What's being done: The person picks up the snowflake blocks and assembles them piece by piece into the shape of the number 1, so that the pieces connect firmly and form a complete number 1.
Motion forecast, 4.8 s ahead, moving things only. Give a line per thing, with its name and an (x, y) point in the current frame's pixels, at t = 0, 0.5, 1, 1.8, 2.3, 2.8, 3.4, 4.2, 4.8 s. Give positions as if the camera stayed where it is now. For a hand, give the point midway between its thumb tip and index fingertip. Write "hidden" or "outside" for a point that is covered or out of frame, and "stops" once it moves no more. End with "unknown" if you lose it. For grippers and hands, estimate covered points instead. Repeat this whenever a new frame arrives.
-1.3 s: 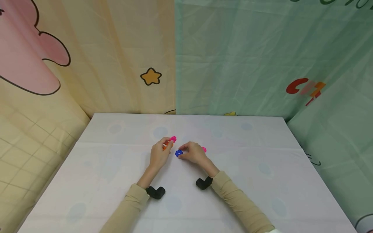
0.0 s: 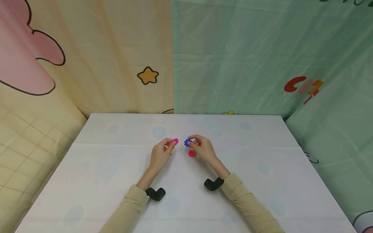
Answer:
multicolored chain of snowflake blocks: (170, 145) (172, 148) (176, 148) (178, 145) (179, 145) (180, 146) (181, 145) (178, 144) (176, 143)
left hand: (174, 143) (176, 145) (180, 146) (183, 143) (185, 143) (186, 144) (185, 139) stops
right hand: (187, 142) (186, 138) (186, 136) (186, 135) (188, 135) (190, 136) (191, 134) (192, 133) (199, 138)

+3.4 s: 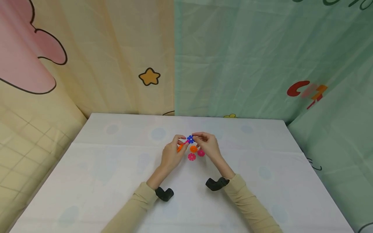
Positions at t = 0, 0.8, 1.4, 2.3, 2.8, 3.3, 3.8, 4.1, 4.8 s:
magenta snowflake block: (201, 153) (201, 153) (201, 153) (201, 153) (200, 152) (201, 152) (201, 150) (200, 145) (198, 138)
right hand: (191, 137) (193, 136) (200, 141) (202, 153) (200, 153) (202, 154) (200, 150) (199, 146) (196, 136)

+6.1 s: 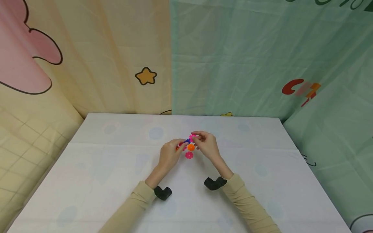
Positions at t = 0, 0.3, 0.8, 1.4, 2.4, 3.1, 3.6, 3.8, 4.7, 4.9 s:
multicolored chain of snowflake blocks: (179, 148) (180, 148) (181, 148) (181, 153) (181, 154) (179, 154) (175, 155) stops
blue snowflake block: (188, 141) (188, 141) (188, 141) (188, 140) (187, 141) (182, 140) (180, 141) (179, 140) (179, 137) (180, 139)
magenta snowflake block: (192, 138) (192, 139) (192, 139) (190, 136) (188, 136) (185, 138) (184, 136) (184, 136) (182, 131) (183, 134)
left hand: (186, 143) (186, 143) (186, 144) (186, 139) (185, 138) (185, 139) (182, 138) (182, 138) (179, 133) (181, 137)
right hand: (191, 136) (190, 137) (190, 138) (189, 133) (188, 134) (185, 133) (189, 134) (190, 137) (190, 147) (191, 148)

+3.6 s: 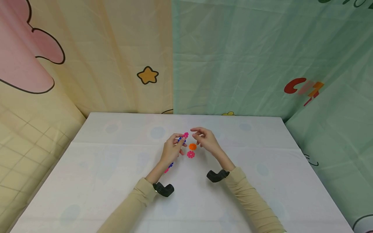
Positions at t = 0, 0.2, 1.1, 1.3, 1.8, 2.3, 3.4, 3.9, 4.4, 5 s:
orange snowflake block: (192, 147) (192, 147) (192, 146) (192, 147) (194, 144) (195, 136) (194, 138) (193, 137) (192, 134) (191, 133)
right hand: (190, 133) (192, 137) (191, 146) (192, 147) (194, 143) (194, 134) (192, 136) (192, 135) (194, 132) (189, 154)

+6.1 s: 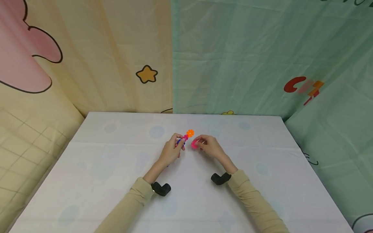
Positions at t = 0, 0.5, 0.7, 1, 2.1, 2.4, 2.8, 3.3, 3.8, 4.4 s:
multicolored chain of snowflake blocks: (175, 155) (175, 154) (175, 154) (175, 155) (177, 155) (177, 155) (177, 155) (177, 155) (177, 155) (183, 154)
blue snowflake block: (181, 142) (180, 142) (181, 142) (182, 143) (184, 143) (183, 143) (184, 144) (184, 144) (185, 144) (189, 141)
pink snowflake block: (195, 144) (198, 132) (198, 130) (197, 130) (198, 131) (198, 130) (199, 132) (198, 133) (198, 131) (198, 124)
right hand: (194, 143) (198, 130) (197, 129) (197, 129) (196, 130) (196, 130) (197, 131) (196, 133) (196, 132) (197, 124)

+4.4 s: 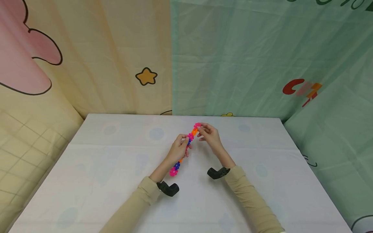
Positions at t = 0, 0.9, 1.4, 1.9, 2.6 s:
pink snowflake block: (198, 126) (188, 126) stops
left hand: (188, 138) (186, 137) (186, 137) (184, 142) (183, 155)
right hand: (197, 126) (191, 134) (188, 138) stops

